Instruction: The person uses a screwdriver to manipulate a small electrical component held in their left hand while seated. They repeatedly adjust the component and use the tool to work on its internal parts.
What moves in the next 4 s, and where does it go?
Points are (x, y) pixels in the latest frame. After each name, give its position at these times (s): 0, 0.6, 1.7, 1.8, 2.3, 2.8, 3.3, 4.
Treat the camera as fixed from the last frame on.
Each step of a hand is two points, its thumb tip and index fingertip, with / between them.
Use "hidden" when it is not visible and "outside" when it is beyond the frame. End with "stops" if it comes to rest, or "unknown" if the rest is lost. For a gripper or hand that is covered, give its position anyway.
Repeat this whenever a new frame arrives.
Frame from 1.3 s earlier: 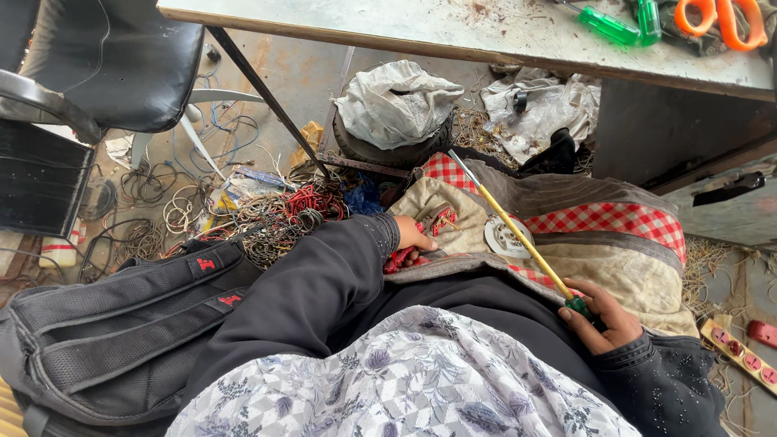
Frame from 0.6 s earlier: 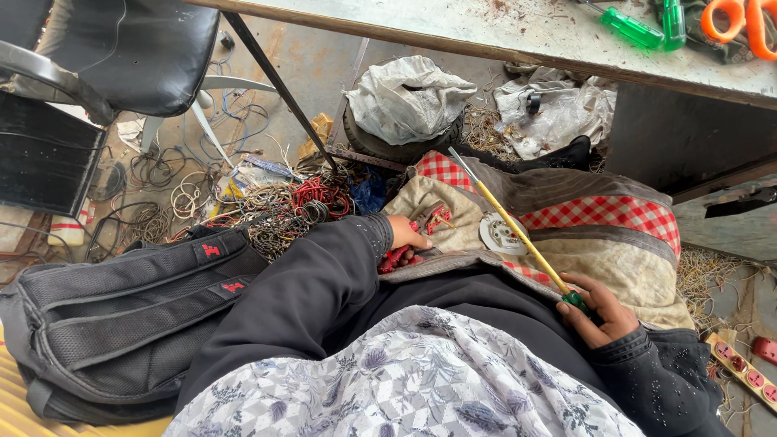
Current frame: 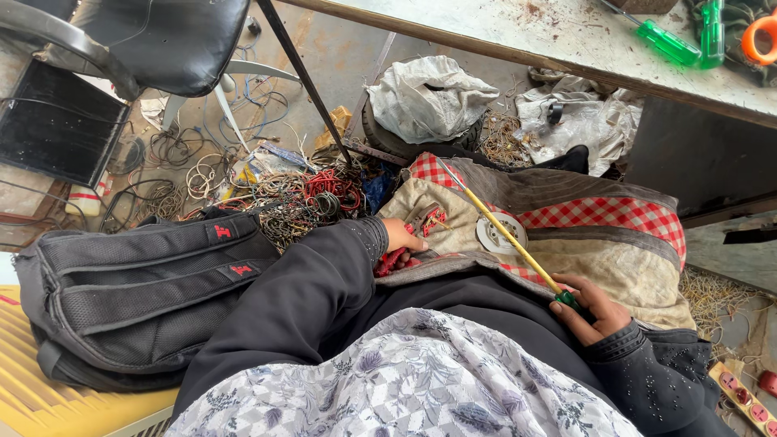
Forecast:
long yellow-shafted screwdriver with green handle: (522, 251) (529, 282) (525, 291) (525, 291) (526, 288) (521, 289) (521, 267) (528, 271)
left hand: (426, 248)/(411, 255) (420, 238)/(402, 248) (415, 244)/(394, 248) (415, 244)/(395, 248) (414, 245)/(395, 250) (415, 246)/(395, 249) (419, 239)/(399, 244) (421, 237)/(405, 244)
right hand: (553, 308)/(560, 276) (573, 327)/(561, 310) (574, 318)/(546, 309) (576, 318)/(547, 310) (574, 310)/(571, 344) (569, 311)/(539, 308) (565, 319)/(562, 284) (570, 323)/(567, 290)

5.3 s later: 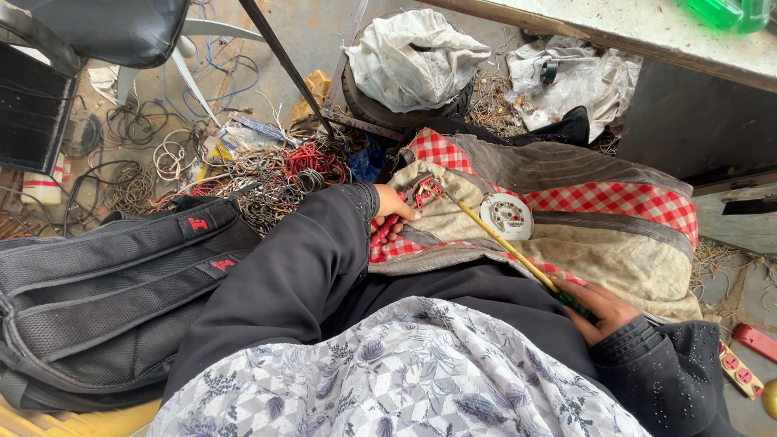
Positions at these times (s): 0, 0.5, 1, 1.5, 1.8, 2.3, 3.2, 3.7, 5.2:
long yellow-shafted screwdriver with green handle: (518, 256) (517, 256) (521, 256) (535, 244) (543, 242) (539, 243) (527, 254) (535, 255) (532, 259)
small red and brass electrical component: (426, 191) (426, 190) (426, 189) (426, 190) (429, 196) (437, 194) (442, 190) stops
right hand: (567, 311)/(560, 278) (563, 309)/(557, 277) (564, 308)/(563, 279) (586, 294)/(574, 257) (605, 286)/(582, 255) (601, 304)/(590, 269) (566, 317)/(568, 284) (573, 319)/(574, 283) (575, 319)/(568, 286)

